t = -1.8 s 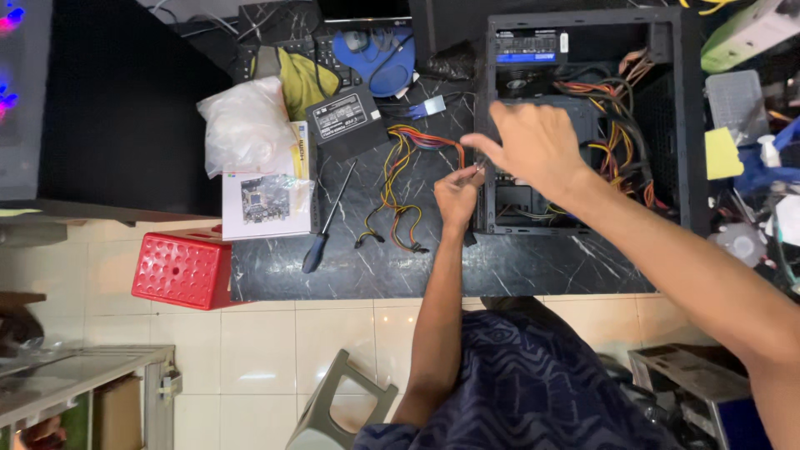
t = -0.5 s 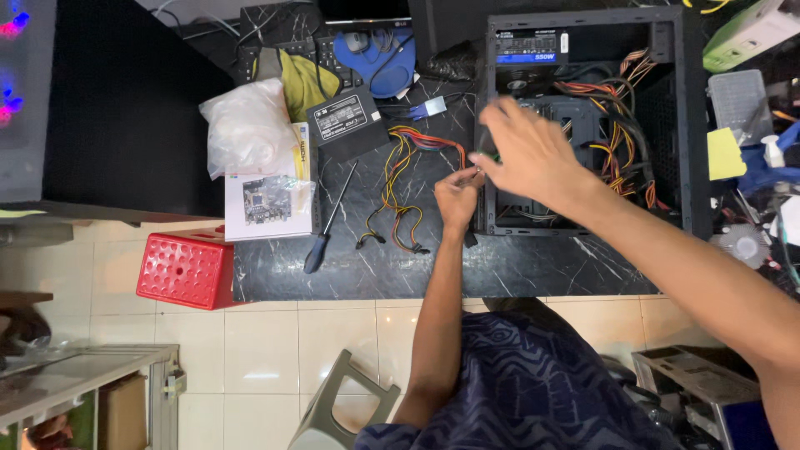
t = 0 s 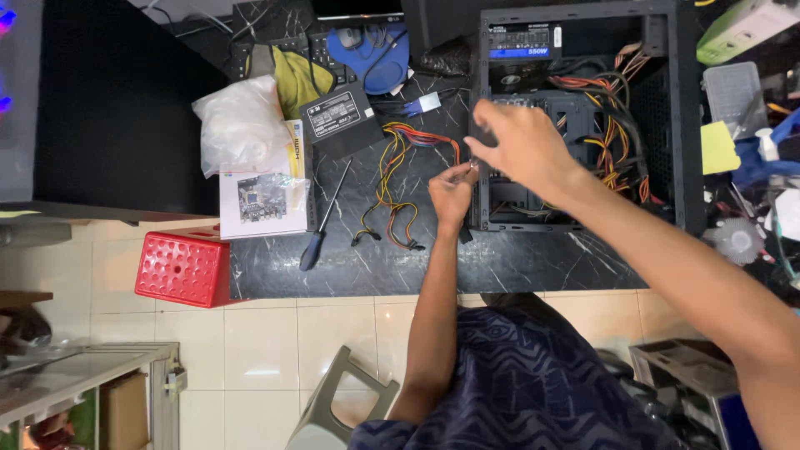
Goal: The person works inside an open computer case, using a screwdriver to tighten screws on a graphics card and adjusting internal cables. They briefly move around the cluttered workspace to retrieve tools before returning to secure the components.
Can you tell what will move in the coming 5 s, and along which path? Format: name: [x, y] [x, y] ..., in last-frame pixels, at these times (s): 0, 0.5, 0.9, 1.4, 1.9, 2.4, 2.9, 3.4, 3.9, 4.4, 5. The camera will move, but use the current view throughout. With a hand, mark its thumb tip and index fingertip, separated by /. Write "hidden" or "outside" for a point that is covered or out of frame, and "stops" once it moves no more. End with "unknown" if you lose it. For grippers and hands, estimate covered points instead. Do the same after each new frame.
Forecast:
green-handled screwdriver: [506, 166] [530, 178] [553, 190] [549, 275] [534, 256] [561, 238] stops
bundle of yellow, orange and black power cables: [614, 145] [614, 145] [614, 145] [614, 145] [614, 145] [614, 145] [704, 121] [666, 124] [638, 126] [618, 144] [615, 141]
left hand: [481, 170]/[474, 162] [478, 172]/[474, 164] [477, 170]/[472, 165] [480, 250]/[482, 253] [510, 276]/[507, 265] [588, 249]/[585, 242] [575, 190]/[555, 213] [599, 182]/[571, 207] [563, 156]/[552, 167] [484, 177]/[471, 159] [481, 175]/[468, 162]
right hand: [468, 145]/[474, 128] [460, 162]/[446, 133] [557, 194]/[561, 156] [561, 284]/[568, 271] [543, 267]/[550, 250] [582, 293]/[579, 258] [614, 172]/[601, 162] [575, 192]/[575, 194] [582, 183]/[575, 170] [550, 184]/[542, 166] [586, 190]/[582, 177]

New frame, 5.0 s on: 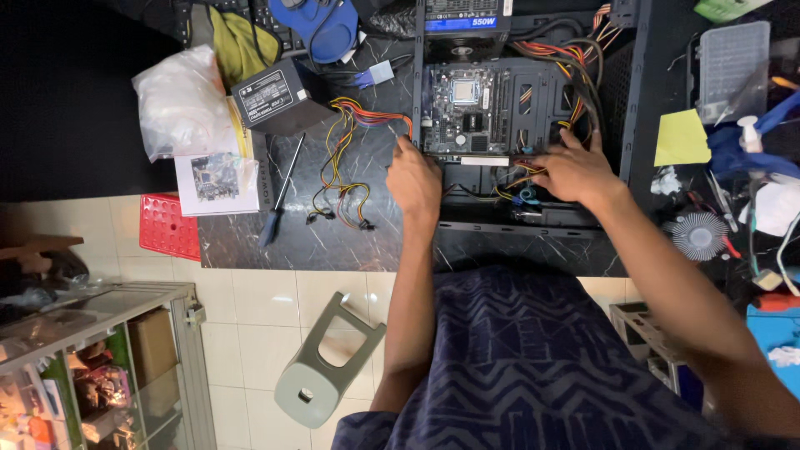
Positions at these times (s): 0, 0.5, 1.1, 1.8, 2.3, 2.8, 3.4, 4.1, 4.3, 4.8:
black metal slot cover strip: hidden hidden hidden hidden hidden hidden [328, 215] [382, 194] [372, 191] [386, 182]
bundle of yellow, orange and black power cables: [572, 127] [570, 129] [569, 128] [566, 153] stops
left hand: [423, 162]/[409, 149] [423, 161]/[409, 149] [425, 161]/[410, 149] [596, 192]/[593, 147] [449, 201]/[445, 177] [415, 242]/[394, 173] [300, 274]/[332, 163] [382, 248]/[362, 148] [373, 241]/[357, 135] [385, 231]/[376, 130]
right hand: [535, 181]/[538, 163] [532, 169]/[527, 149] [529, 155]/[542, 148] [616, 197]/[621, 191] [457, 203]/[457, 181] [372, 212]/[366, 195] [360, 211]/[365, 192] [377, 198]/[384, 175] [389, 183]/[392, 165] [417, 159]/[428, 145]

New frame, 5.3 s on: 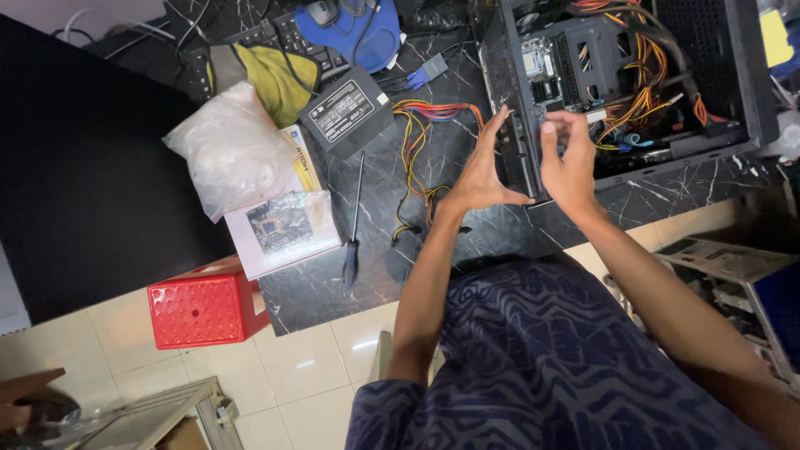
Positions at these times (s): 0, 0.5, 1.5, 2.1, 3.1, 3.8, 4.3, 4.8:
left hand: [532, 206]/[501, 106] [535, 207]/[511, 111] [528, 196]/[508, 93] [528, 203]/[509, 100] [533, 203]/[508, 97] [529, 202]/[512, 100] [528, 204]/[509, 101] [530, 204]/[512, 94]
right hand: [550, 124]/[552, 113] [555, 123]/[549, 116] [551, 125]/[539, 118] stops

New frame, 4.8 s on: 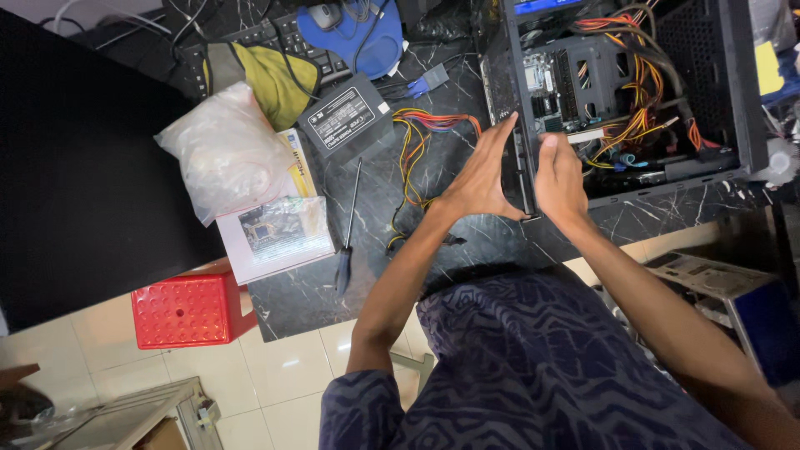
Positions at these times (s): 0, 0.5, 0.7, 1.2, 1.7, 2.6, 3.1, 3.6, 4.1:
left hand: [528, 220]/[516, 110] [529, 219]/[512, 113] [530, 218]/[513, 114] [524, 223]/[508, 112] [522, 229]/[506, 116] [527, 218]/[507, 117] [532, 218]/[510, 121] [534, 216]/[518, 129] [532, 214]/[522, 183]
right hand: [556, 135]/[540, 136] [551, 136]/[539, 137] [551, 137]/[538, 136] [547, 142]/[541, 132] [547, 142]/[542, 133] [514, 165]/[531, 135] [534, 151]/[534, 136] [523, 180]/[531, 144] [519, 194]/[525, 155]

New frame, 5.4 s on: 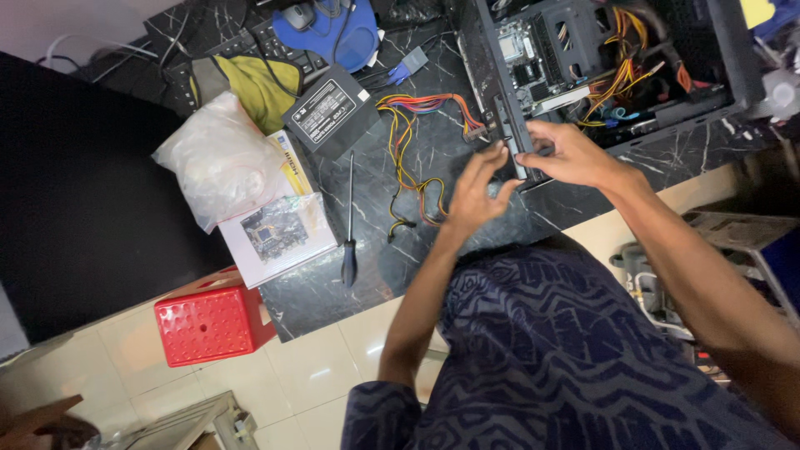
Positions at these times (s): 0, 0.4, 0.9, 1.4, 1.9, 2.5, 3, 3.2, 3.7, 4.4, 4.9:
black metal slot cover strip: [510, 135] [510, 139] [506, 135] [510, 138] [511, 140] [501, 139] [489, 157] [493, 167] [507, 141] stops
left hand: [522, 180]/[510, 151] [523, 183]/[493, 91] [519, 172]/[491, 86] [523, 182]/[490, 90] [524, 188]/[487, 90] [513, 183]/[484, 87] [497, 206]/[466, 111] [501, 202]/[465, 122] [518, 185]/[482, 90] [517, 182]/[486, 94] [520, 179]/[490, 92]
right hand: [517, 159]/[511, 141] [519, 153]/[518, 141] [518, 132]/[510, 148] [520, 129]/[539, 150] [528, 120]/[531, 137] [552, 128]/[538, 141] [512, 196]/[527, 191] [501, 195]/[512, 190] [548, 150]/[543, 143] [553, 116]/[547, 110] [552, 116]/[547, 111]

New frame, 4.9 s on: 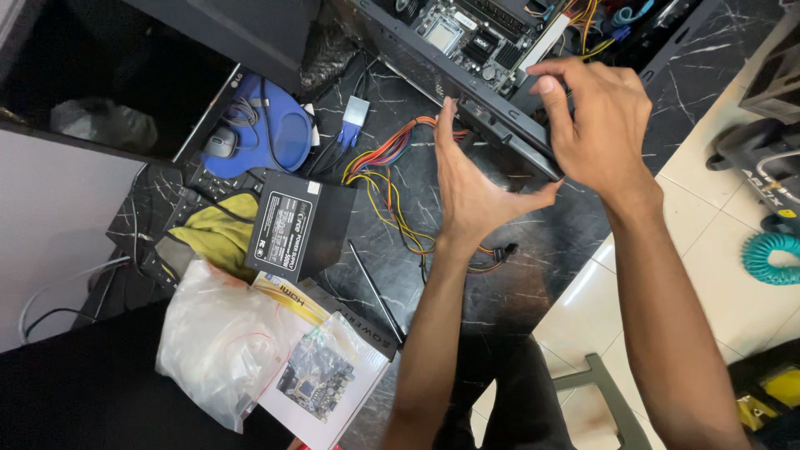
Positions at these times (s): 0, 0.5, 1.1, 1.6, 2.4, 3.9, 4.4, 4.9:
right hand: [544, 77]/[533, 74] [543, 81]/[532, 76] [545, 80]/[530, 77] [546, 78]/[530, 76] [556, 77]/[530, 76] [553, 89]/[526, 82] [544, 90]/[521, 87] [549, 98]/[534, 119]

